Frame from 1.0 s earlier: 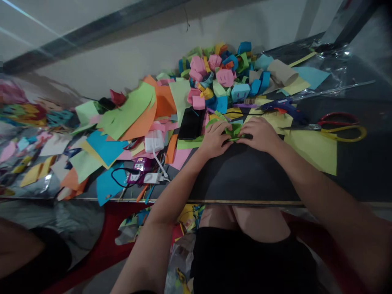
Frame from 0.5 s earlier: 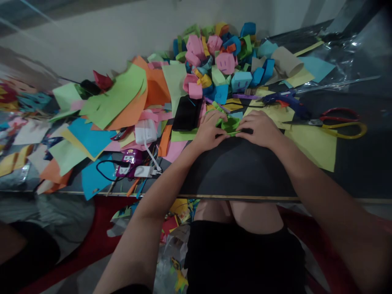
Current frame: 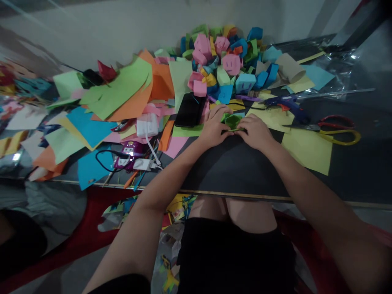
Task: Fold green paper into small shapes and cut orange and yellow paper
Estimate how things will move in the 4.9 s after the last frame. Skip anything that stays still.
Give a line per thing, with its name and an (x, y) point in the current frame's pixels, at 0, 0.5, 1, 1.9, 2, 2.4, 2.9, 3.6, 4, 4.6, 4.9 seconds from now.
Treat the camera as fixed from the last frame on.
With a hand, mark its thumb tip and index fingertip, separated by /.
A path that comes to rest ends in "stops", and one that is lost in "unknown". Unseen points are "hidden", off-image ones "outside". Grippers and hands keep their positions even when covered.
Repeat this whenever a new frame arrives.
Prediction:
green folded paper box: (220, 114) (218, 114) (221, 120) (229, 118) (229, 118) (228, 119) (229, 116) (230, 116) (246, 117) (239, 115) (223, 105)
green folded paper box: (232, 122) (234, 122) (231, 123) (240, 116) (240, 117) (240, 119) (240, 115) (240, 115) (250, 118) (247, 114) (234, 108)
left hand: (235, 133)/(228, 134) (225, 122)/(215, 104) (223, 130)/(221, 104) (228, 128)/(232, 108) (228, 128)/(231, 109) (228, 131)/(232, 117) (230, 131)/(227, 109) (231, 121)/(231, 103) (245, 112)/(253, 101) (248, 129)/(239, 98) (235, 111)/(215, 86)
right hand: (233, 130)/(232, 133) (244, 118)/(239, 113) (231, 133)/(233, 107) (238, 125)/(237, 101) (238, 125)/(238, 100) (235, 127)/(238, 97) (233, 129)/(237, 96) (240, 121)/(237, 99) (257, 109)/(241, 104) (256, 103)/(238, 108) (250, 117)/(238, 117)

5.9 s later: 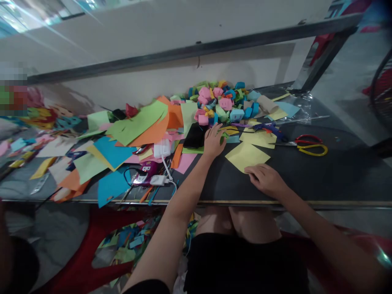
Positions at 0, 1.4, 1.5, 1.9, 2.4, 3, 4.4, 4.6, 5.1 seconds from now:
green folded paper box: (222, 137) (209, 139) stops
yellow paper square: (247, 157) (250, 155) (250, 156) (248, 158) (252, 158) (303, 144) (255, 101) stops
orange paper sheet: (174, 115) (174, 115) (170, 118) (188, 132) (183, 123) (210, 151) (235, 170) (240, 170) (240, 169)
dark blue glue gun: (272, 130) (272, 130) (272, 130) (272, 130) (272, 130) (272, 130) (272, 130) (272, 130) (283, 125)
right hand: (251, 173)/(243, 173) (248, 169)/(247, 162) (248, 169)/(247, 162) (246, 171)/(246, 163) (253, 169)/(247, 167) (331, 147)/(336, 137) (264, 97)/(272, 103) (268, 107)/(270, 106) unknown

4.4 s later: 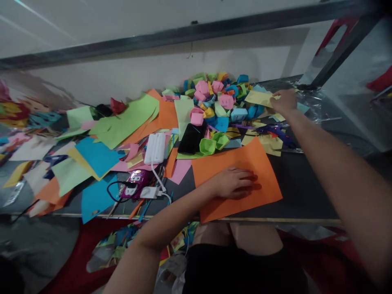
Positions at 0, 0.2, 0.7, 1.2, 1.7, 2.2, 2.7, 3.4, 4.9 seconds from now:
green folded paper box: (220, 140) (220, 140) (220, 140) (220, 140) (220, 140) (220, 140) (220, 140) (215, 117) (209, 117)
orange paper sheet: (236, 179) (241, 178) (242, 179) (243, 178) (245, 180) (207, 189) (171, 186) (180, 177) (172, 176)
dark blue glue gun: (281, 134) (281, 134) (291, 128) (301, 122) stops
left hand: (249, 194)/(257, 188) (250, 197)/(258, 184) (248, 200)/(259, 187) (256, 194)/(256, 186) (260, 189)/(260, 184) (199, 141)/(204, 134) (198, 131)/(206, 125) (199, 124)/(195, 114) (208, 118)/(204, 124)
right hand: (271, 95)/(279, 102) (275, 107)/(277, 105) unknown

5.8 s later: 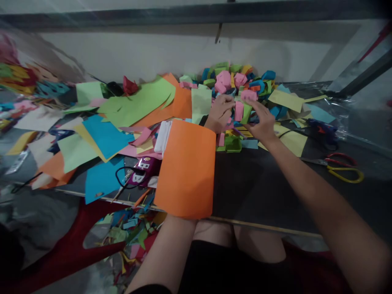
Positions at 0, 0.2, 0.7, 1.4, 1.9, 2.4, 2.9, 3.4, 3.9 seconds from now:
green folded paper box: (246, 114) (250, 116) (251, 118) (253, 117) (252, 117) (258, 113) (247, 122) stops
yellow paper square: (286, 100) (286, 100) (286, 100) (286, 100) (286, 100) (286, 100) (286, 100) (286, 100) (299, 77)
orange paper sheet: (187, 170) (192, 170) (198, 172) (198, 173) (202, 173) (200, 173) (203, 177) (223, 179) (210, 185)
pink folded paper box: (239, 111) (242, 114) (243, 119) (246, 118) (245, 118) (238, 109) (209, 113) (183, 117) (183, 117)
left hand: (234, 107)/(235, 110) (238, 111)/(240, 110) (234, 114)/(242, 114) (239, 113)/(243, 112) (245, 108)/(246, 109) (227, 104)/(229, 102) (195, 109)/(189, 94) (225, 98)/(230, 92) (243, 123)/(247, 128)
right hand: (237, 121)/(242, 99) (238, 128)/(245, 103) (242, 132)/(243, 108) (245, 134)/(246, 108) (243, 130)/(250, 104) (251, 122)/(254, 100) (259, 122)/(267, 104) (276, 132)/(277, 127) (307, 95)/(306, 94)

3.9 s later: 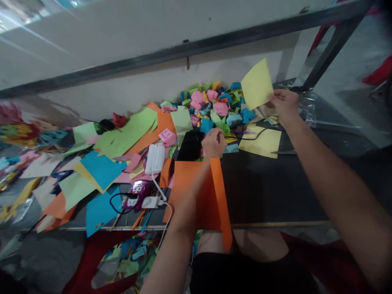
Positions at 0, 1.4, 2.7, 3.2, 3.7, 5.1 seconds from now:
yellow paper square: (257, 83) (249, 110) stops
orange paper sheet: (199, 194) (203, 190) (228, 203) (230, 182) (253, 173) (244, 161)
left hand: (218, 132)/(223, 135) (247, 153)/(251, 156) unknown
right hand: (267, 96)/(266, 96) (246, 189)/(235, 185) (243, 218)/(224, 221) (242, 180)/(256, 155) (254, 163)/(255, 161) (253, 142)/(251, 140)

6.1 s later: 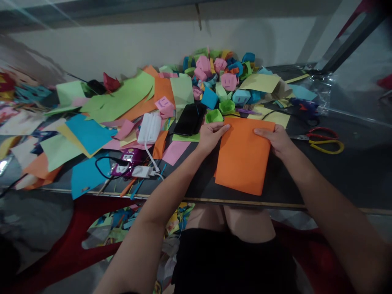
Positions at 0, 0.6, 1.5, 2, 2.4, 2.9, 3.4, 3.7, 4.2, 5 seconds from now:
orange paper sheet: (244, 155) (243, 155) (239, 152) (235, 145) (234, 134) (239, 113) (230, 102) (237, 106) (241, 110) (245, 125)
left hand: (232, 125)/(229, 125) (232, 124)/(228, 125) (226, 120)/(224, 123) (220, 117)/(218, 121) (210, 112)/(211, 116) (224, 119)/(224, 120) (216, 114)/(216, 114) (228, 125)/(225, 120) (232, 129)/(230, 122) (232, 139)/(231, 137)
right hand: (250, 130)/(254, 127) (252, 131)/(254, 127) (259, 120)/(256, 128) (254, 127)/(255, 131) (246, 135)/(246, 135) (249, 129)/(250, 132) (247, 136)/(250, 138) (253, 129)/(253, 134) (255, 126)/(256, 128) (260, 121)/(259, 124)

